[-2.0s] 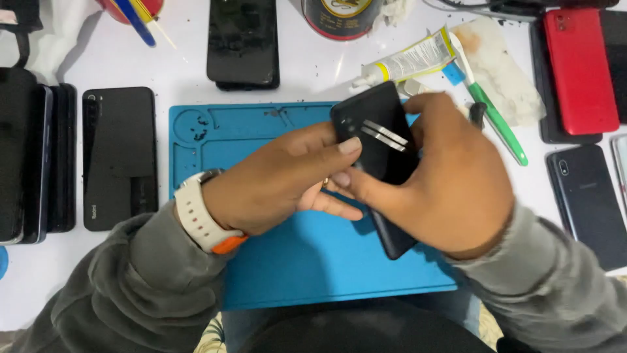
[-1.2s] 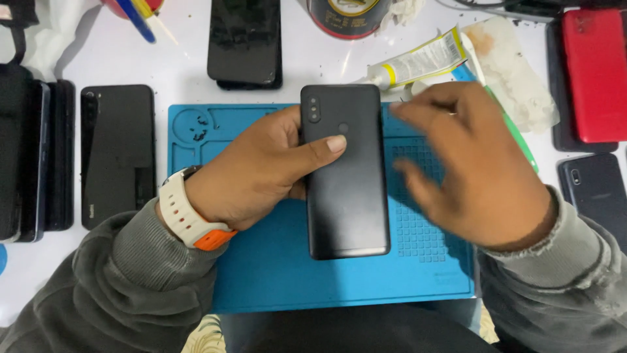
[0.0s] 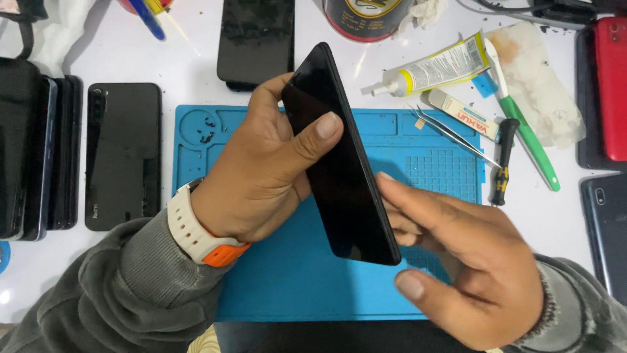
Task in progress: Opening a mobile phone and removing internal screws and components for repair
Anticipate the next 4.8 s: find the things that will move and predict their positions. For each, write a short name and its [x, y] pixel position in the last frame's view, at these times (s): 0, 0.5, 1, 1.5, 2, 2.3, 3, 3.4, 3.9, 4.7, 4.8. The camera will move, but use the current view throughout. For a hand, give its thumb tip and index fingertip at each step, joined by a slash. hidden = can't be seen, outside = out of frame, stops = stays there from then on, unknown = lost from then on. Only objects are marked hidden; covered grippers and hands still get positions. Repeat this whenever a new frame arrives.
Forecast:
black smartphone body: [341, 162] [331, 158] [333, 171] [342, 169] [351, 166] [367, 164] [358, 208] [363, 226] [365, 223] [367, 217] [366, 217]
flat metal pry tool with white label: [464, 115] [464, 115] [464, 115] [463, 114] [460, 115] [485, 105] [571, 196] [544, 310] [526, 328] [486, 298] [488, 308]
left hand: [330, 120]/[317, 82] [332, 130]/[309, 75] [351, 152]/[325, 76] [333, 123]/[323, 93] [334, 141]/[318, 107] [336, 151]/[329, 131] [319, 211]/[369, 195] [323, 222]/[369, 210] stops
right hand: [403, 271]/[390, 177] [394, 251]/[390, 182] [382, 265]/[379, 162] [477, 130]/[474, 102] [468, 124]/[473, 98] [492, 114]/[499, 103] [560, 207]/[551, 183] [491, 295]/[493, 276] [485, 318]/[467, 276] [463, 289]/[454, 251] [466, 295]/[455, 254]

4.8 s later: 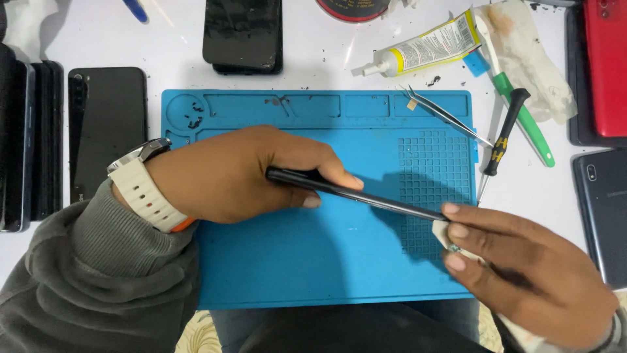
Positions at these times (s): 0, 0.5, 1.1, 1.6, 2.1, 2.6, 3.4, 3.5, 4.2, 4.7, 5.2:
black smartphone body: [359, 196] [363, 196] [366, 200] [368, 212] [371, 207] [377, 219] [401, 200] [398, 190] [383, 197] [382, 194] [373, 187]
flat metal pry tool with white label: [482, 279] [470, 270] [484, 271] [459, 277] [442, 271] [486, 272] [561, 218] [538, 209] [456, 209] stops
left hand: [316, 202]/[359, 190] [319, 209]/[366, 188] [328, 218]/[375, 192] [333, 222]/[381, 204] [342, 234]/[385, 200] [345, 240]/[388, 210] [353, 220]/[382, 185] [352, 209]/[380, 164] [327, 269]/[375, 158] [327, 241]/[368, 163] [341, 222]/[361, 144]
right hand: [460, 272]/[449, 232] [446, 258]/[436, 239] [460, 263]/[454, 220] [430, 260]/[431, 252] [423, 252]/[418, 236] [435, 248]/[429, 229] [513, 202]/[486, 190] [492, 194]/[479, 172] [411, 243]/[444, 157] [408, 240]/[442, 156] [413, 200]/[458, 140]

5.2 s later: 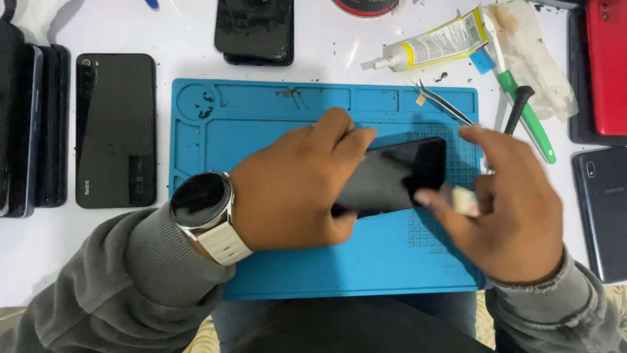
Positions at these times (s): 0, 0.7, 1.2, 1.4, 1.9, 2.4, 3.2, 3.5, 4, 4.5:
black smartphone body: [382, 179] [419, 156] [412, 186] [415, 187] [416, 193] [413, 192] [413, 199] [396, 231] [390, 224] [390, 224]
black phone back cover: hidden hidden [412, 182] [415, 183] [416, 187] [413, 186] [417, 189] [411, 191] [409, 164] [384, 156]
flat metal pry tool with white label: [464, 201] [500, 211] [476, 241] [583, 228] [505, 275] [506, 275] [496, 269] [502, 261] [528, 238] [587, 235]
left hand: [349, 214]/[372, 136] [386, 198]/[400, 138] [370, 210]/[390, 184] [363, 211]/[393, 176] [361, 214]/[394, 177] [361, 212]/[395, 174] [367, 205]/[400, 183] [371, 205]/[397, 178] [365, 169]/[367, 155] [318, 133]/[351, 117]
right hand: [420, 193]/[465, 135] [444, 207]/[469, 159] [453, 210]/[456, 184] [540, 186]/[557, 209] [473, 270]/[469, 235] [470, 258]/[474, 235] [462, 239]/[471, 232] [457, 238]/[478, 231] [480, 208]/[496, 203] [536, 194]/[528, 187]

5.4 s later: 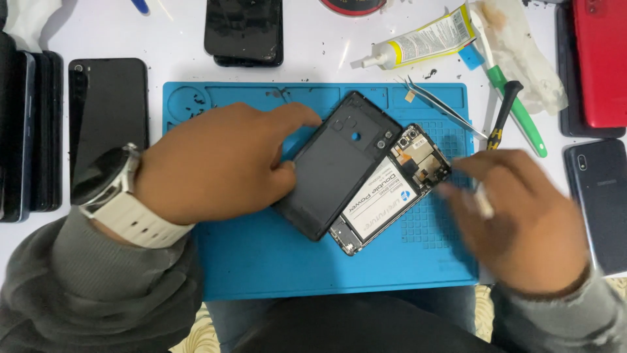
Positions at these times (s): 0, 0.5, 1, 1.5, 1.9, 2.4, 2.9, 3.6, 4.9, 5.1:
black smartphone body: [390, 190] [390, 185] [398, 210] [391, 205] [393, 194] [395, 193] [389, 201] stops
black phone back cover: [337, 165] [308, 159] [318, 168] [324, 173] [329, 178] [326, 201] [322, 207] stops
flat metal pry tool with white label: [483, 203] [350, 267] [442, 238] [437, 252] [444, 242] [436, 227] [418, 212] [536, 160] [517, 146] [517, 146]
black and yellow screwdriver: [498, 129] [498, 129] [498, 129] [498, 129] [498, 129] [498, 129] [498, 129] [498, 129] [578, 77] [524, 98]
left hand: [286, 168]/[314, 117] [256, 161]/[283, 114] [297, 176]/[275, 161] [286, 194]/[312, 142] [325, 220]/[324, 194] [319, 164]/[335, 129] [295, 137]/[318, 133] [305, 135]/[323, 128] [319, 140]/[320, 120] [325, 136]/[322, 118]
right hand: [438, 198]/[453, 170] [346, 269]/[321, 220] [399, 287]/[431, 173] [400, 288]/[423, 177] [407, 278]/[414, 177] [401, 278]/[409, 174] [394, 282]/[388, 163] [534, 172]/[544, 142] [543, 85]/[596, 30] [494, 111]/[612, 3]

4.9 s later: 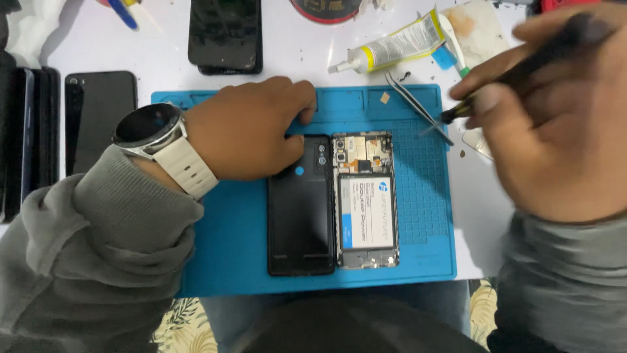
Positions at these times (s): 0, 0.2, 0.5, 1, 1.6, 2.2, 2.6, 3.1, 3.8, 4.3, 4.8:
black and yellow screwdriver: [514, 76] [462, 97] [454, 97] [439, 105] [429, 116] [433, 118] [430, 121] [435, 112] [430, 113] [442, 96] [448, 95]
left hand: [299, 143]/[299, 124] [303, 139]/[299, 123] [301, 138]/[302, 121] [302, 140]/[304, 121] [300, 141]/[302, 124] [300, 137]/[294, 134] [301, 136]/[294, 133] [300, 135]/[295, 132] [301, 134]/[296, 131] [302, 135]/[297, 131] [309, 141]/[312, 134]
right hand: [495, 85]/[532, 34] [451, 110]/[532, 10] [446, 130]/[506, 33] [439, 132]/[487, 47] [434, 142]/[427, 97] [424, 134]/[450, 85] [427, 138]/[444, 96] [442, 130]/[449, 94] [439, 129]/[462, 79] [457, 116]/[500, 27] [465, 98]/[515, 32]

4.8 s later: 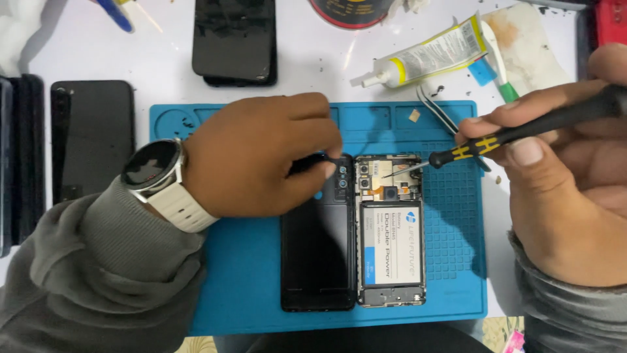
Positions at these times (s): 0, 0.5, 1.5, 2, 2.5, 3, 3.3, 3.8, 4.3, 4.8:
black and yellow screwdriver: [509, 136] [487, 147] [439, 175] [404, 211] [402, 212] [416, 210] [412, 209] [416, 219] [435, 197] [456, 189]
left hand: [328, 167]/[331, 159] [354, 190]/[343, 194] [334, 177]/[329, 185] [333, 177]/[337, 185] [331, 176]/[330, 187] [333, 177]/[341, 184] [333, 178]/[327, 188] [331, 179]/[336, 185] [331, 179]/[332, 187] [340, 209]/[343, 198]
right hand: [521, 133]/[594, 59] [489, 144]/[558, 83] [448, 186]/[486, 125] [391, 237]/[422, 207] [396, 235]/[418, 210] [417, 226]/[427, 207] [412, 221]/[445, 201] [409, 243]/[445, 214] [436, 209]/[457, 160] [461, 190]/[556, 112]

